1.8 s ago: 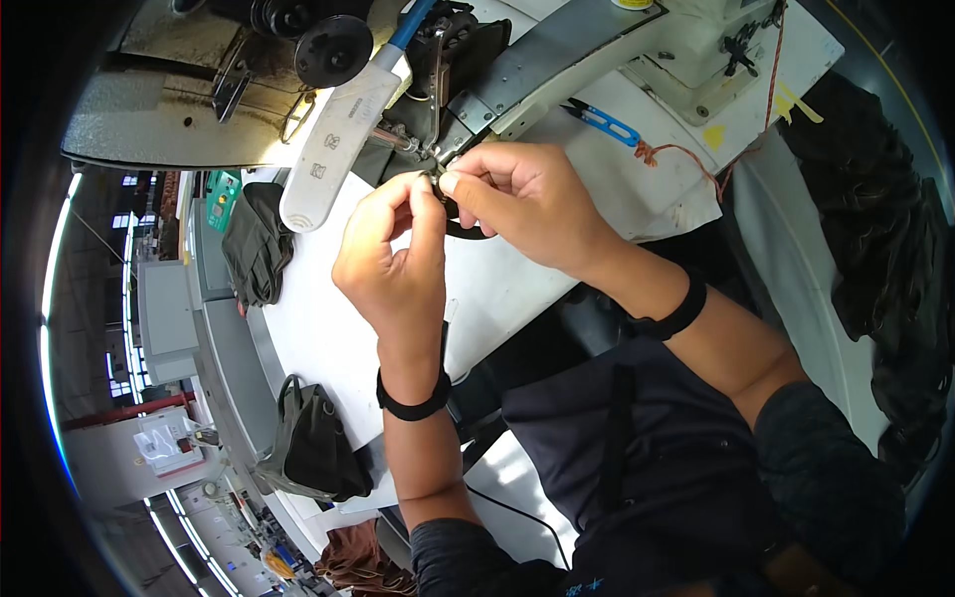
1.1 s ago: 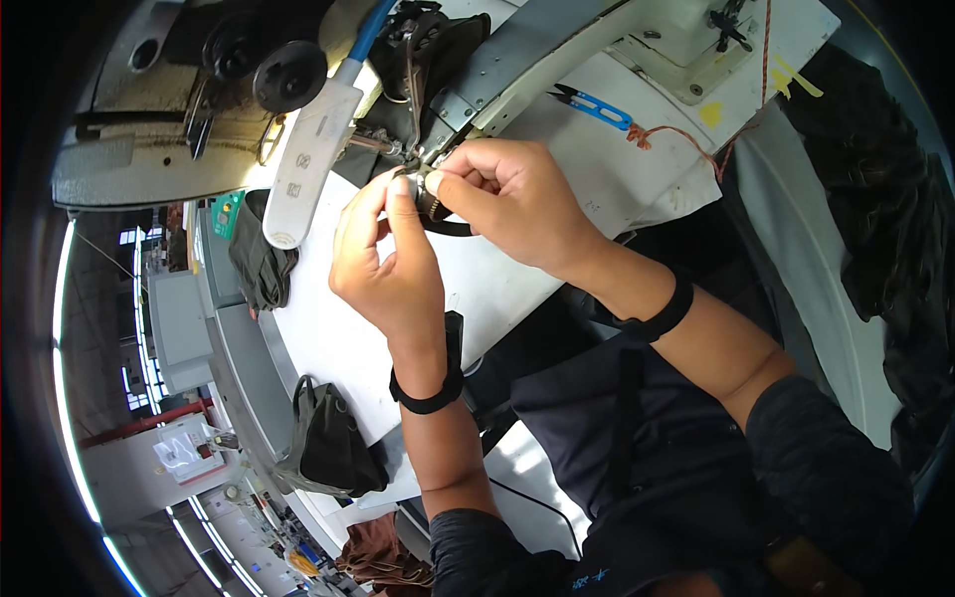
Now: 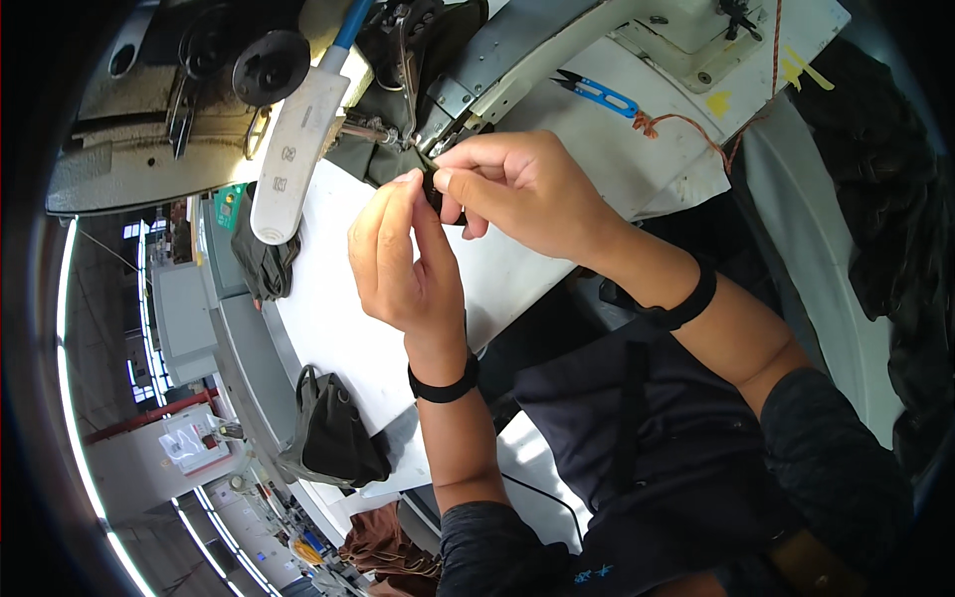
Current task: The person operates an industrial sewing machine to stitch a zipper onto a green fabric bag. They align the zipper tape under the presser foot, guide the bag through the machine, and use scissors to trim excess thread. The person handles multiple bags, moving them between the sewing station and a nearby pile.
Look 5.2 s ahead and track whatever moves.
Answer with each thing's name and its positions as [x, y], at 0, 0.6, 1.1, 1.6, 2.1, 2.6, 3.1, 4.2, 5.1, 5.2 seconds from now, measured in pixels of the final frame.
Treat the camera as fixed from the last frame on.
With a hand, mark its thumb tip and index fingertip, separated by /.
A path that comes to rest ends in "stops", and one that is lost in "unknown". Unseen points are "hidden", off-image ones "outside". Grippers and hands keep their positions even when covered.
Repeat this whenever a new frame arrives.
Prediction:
olive green zippered bag: [385, 116] [383, 155] [396, 162] [400, 128] [414, 131] [405, 133] [390, 138] [401, 120] stops
left hand: [415, 192]/[412, 171] [439, 208]/[426, 173] [435, 208]/[426, 178] [436, 193]/[420, 164] [430, 203]/[419, 160] [428, 194]/[415, 166] [420, 189]/[404, 169] [409, 179]/[400, 161] [394, 174]/[397, 152] [395, 173]/[397, 151]
right hand: [441, 179]/[428, 185] [458, 174]/[440, 198] [445, 163]/[443, 192] [434, 164]/[441, 180] [443, 168]/[442, 187] [434, 161]/[436, 182] [437, 165]/[427, 185] [472, 187]/[461, 205] [507, 188]/[503, 198] [508, 188]/[505, 199]

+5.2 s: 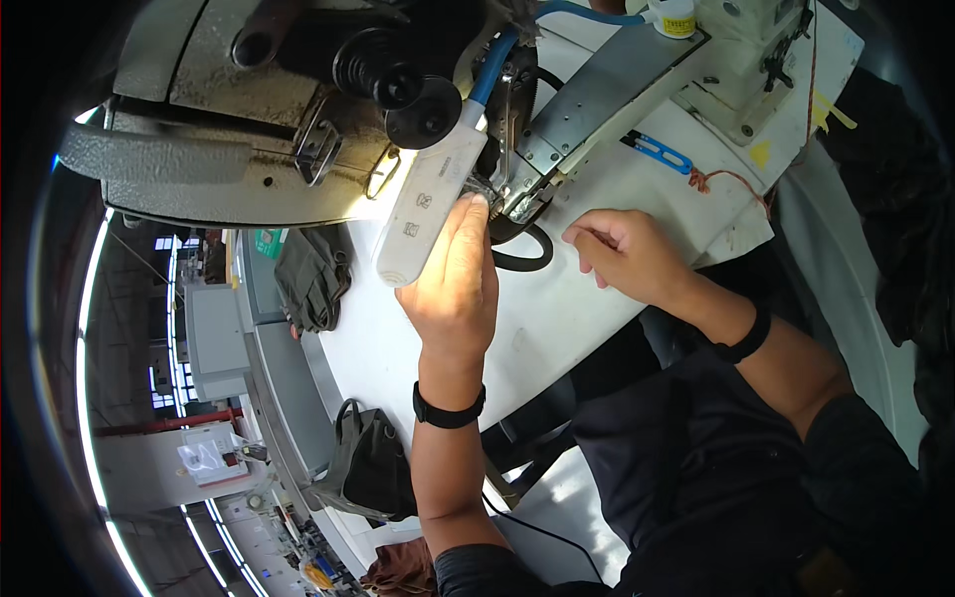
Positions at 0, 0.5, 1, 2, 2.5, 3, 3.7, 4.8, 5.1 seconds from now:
olive green zippered bag: [489, 167] [491, 166] [464, 204] [395, 269] [541, 371] [549, 360] [550, 350] [536, 347] [529, 346]
left hand: [474, 219]/[482, 199] [478, 219]/[476, 197] [468, 247]/[455, 190] [482, 297]/[462, 241] [451, 298]/[435, 252] [483, 216]/[482, 204] [480, 233]/[482, 228] [464, 203]/[476, 214] [472, 209]/[484, 213]
right hand: [574, 238]/[570, 248] [578, 239]/[573, 245] [570, 191]/[559, 185] [540, 182]/[538, 188] [550, 218]/[521, 291] [529, 236]/[520, 244] [556, 255]/[566, 286] [520, 233]/[512, 245] [515, 235]/[513, 249]

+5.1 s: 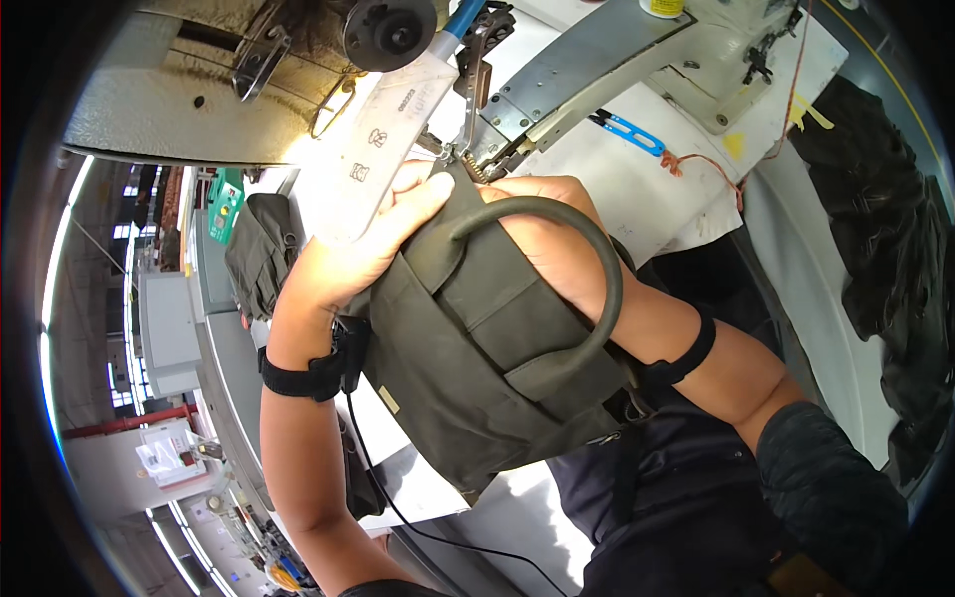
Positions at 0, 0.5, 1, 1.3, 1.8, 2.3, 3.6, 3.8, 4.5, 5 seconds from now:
olive green zippered bag: [486, 331] [489, 331] [492, 328] [488, 324] [485, 314] [489, 305] [488, 342] [493, 332] [494, 319] [447, 311]
left hand: [429, 181]/[441, 188] [450, 188]/[457, 179] [453, 188]/[455, 171] [440, 190]/[432, 170] [425, 176]/[428, 137] [432, 129]/[438, 114] [564, 361]/[586, 359] [561, 364]/[582, 359] [561, 363]/[578, 360] [616, 323]/[637, 273]
right hand: [475, 209]/[471, 224] [497, 211]/[487, 218] [501, 205]/[477, 203] [506, 218]/[479, 202] [521, 204]/[507, 197] [606, 261]/[591, 246] [590, 315]/[600, 344] [597, 315]/[628, 350] [587, 346]/[609, 361] [593, 335]/[613, 353]

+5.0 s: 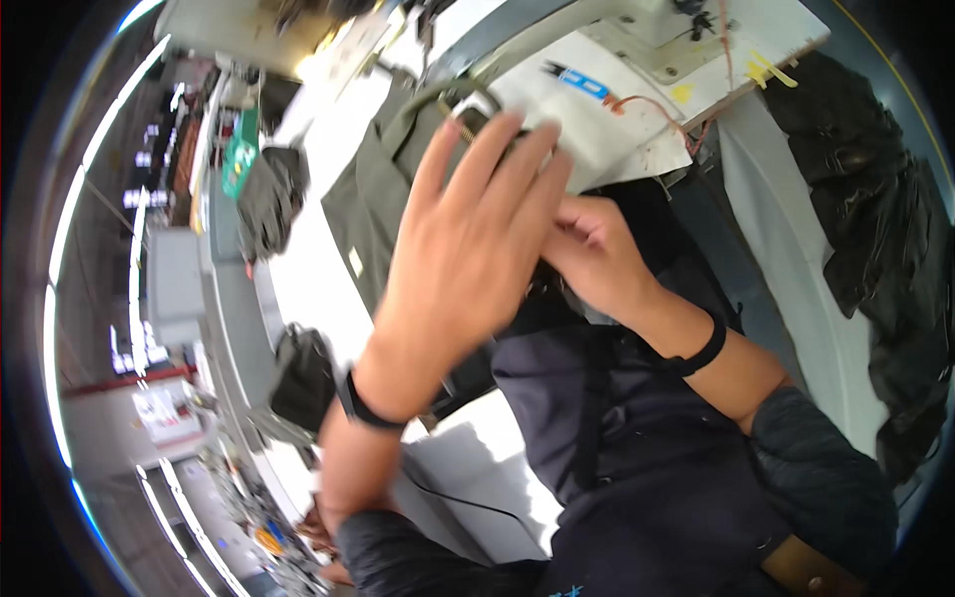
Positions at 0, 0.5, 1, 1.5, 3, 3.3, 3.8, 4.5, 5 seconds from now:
olive green zippered bag: [395, 201] [435, 200] [414, 180] [405, 155] [374, 157] [340, 175] [362, 163] [341, 160] [338, 161]
left hand: [526, 207]/[539, 162] [505, 339]/[432, 231] [511, 257]/[457, 196] [480, 211]/[437, 164] [443, 154]/[420, 118] [427, 134]/[414, 113] [453, 147]/[417, 104] [418, 136]/[415, 116] [414, 126]/[413, 108]
right hand: [517, 229]/[541, 252] [505, 214]/[528, 256] [506, 219]/[531, 260] [484, 178]/[502, 214] [436, 120]/[456, 152] [430, 104]/[436, 138] [442, 103]/[444, 121] [431, 107]/[430, 128] [460, 92]/[485, 109]

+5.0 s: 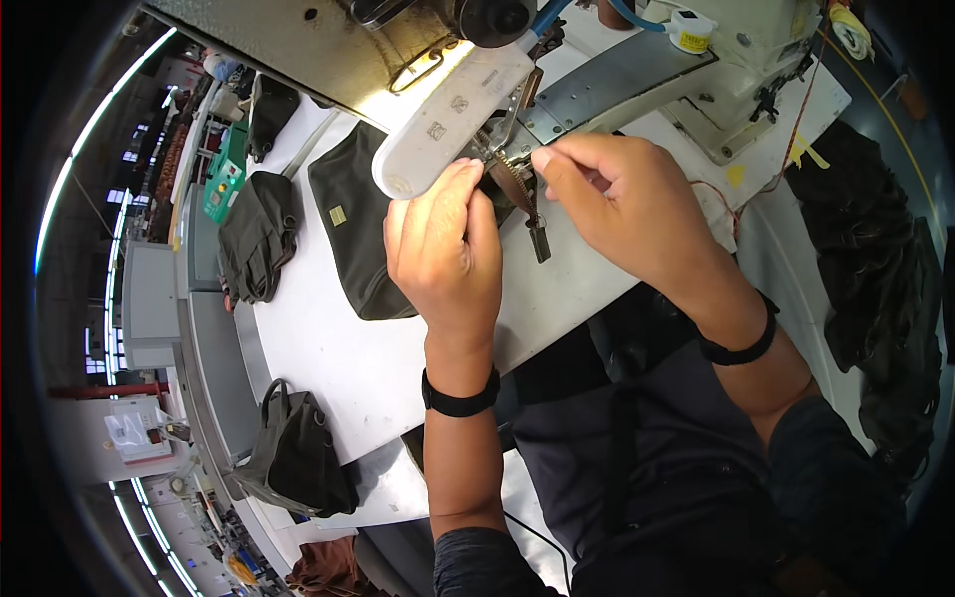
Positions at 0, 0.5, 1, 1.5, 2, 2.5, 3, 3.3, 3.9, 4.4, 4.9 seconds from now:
olive green zippered bag: [373, 224] [374, 224] [375, 209] [419, 232] [480, 317] [510, 319] [520, 324] [540, 317] [541, 311] [535, 302] [558, 292]
left hand: [473, 190]/[478, 168] [465, 186]/[473, 166] [473, 197]/[462, 167] [384, 319]/[379, 291] [453, 205]/[440, 171] [457, 187]/[469, 184] [466, 192]/[441, 210] [485, 205]/[465, 211] [495, 198]/[491, 195] [464, 188]/[440, 195] [499, 177]/[483, 189]
right hand: [544, 160]/[564, 184] [535, 124]/[547, 143] [545, 154]/[546, 130] [548, 191]/[525, 173] [565, 169]/[560, 158] [557, 140]/[545, 118] [539, 200]/[505, 210] [546, 211]/[514, 211] [547, 201]/[520, 203] [534, 176]/[531, 189] [562, 149]/[590, 122]

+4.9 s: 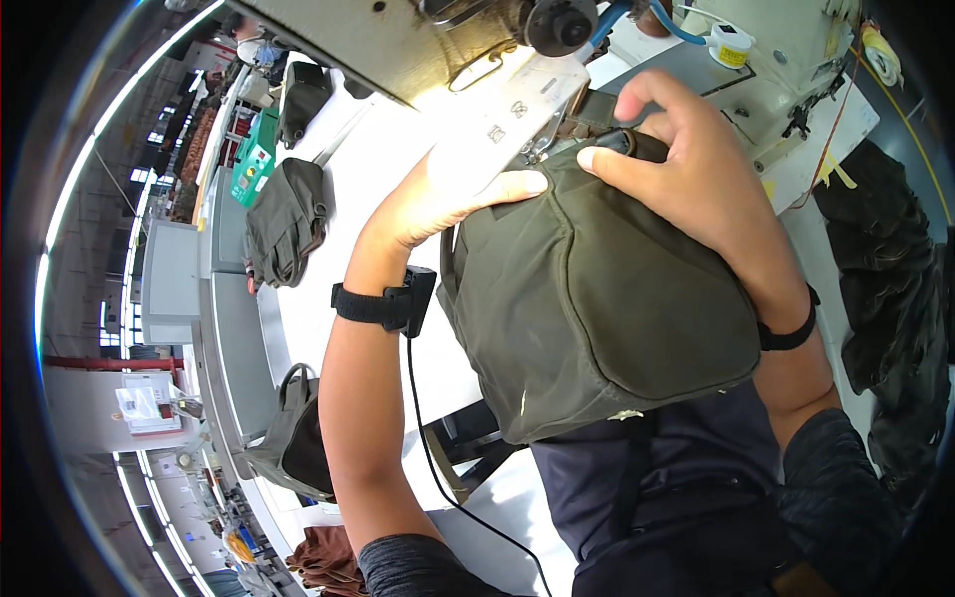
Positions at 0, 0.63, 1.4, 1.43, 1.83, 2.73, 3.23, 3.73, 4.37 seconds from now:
olive green zippered bag: [589, 296] [583, 293] [587, 297] [585, 296] [583, 293] [571, 286] [523, 281] [514, 273] [496, 244]
left hand: [537, 179]/[520, 189] [544, 181]/[533, 175] [538, 176]/[502, 191] [538, 175]/[500, 191] [538, 175]/[496, 189] [527, 166]/[512, 154] [448, 157]/[455, 137] [459, 348]/[457, 251] [488, 319]/[478, 209]
right hand: [601, 155]/[629, 131] [605, 143]/[599, 105] [565, 150]/[566, 139] [564, 149]/[566, 138] [563, 143]/[566, 137] [558, 139]/[560, 138] [617, 187]/[628, 152] [566, 216]/[530, 216] [555, 221]/[554, 233]

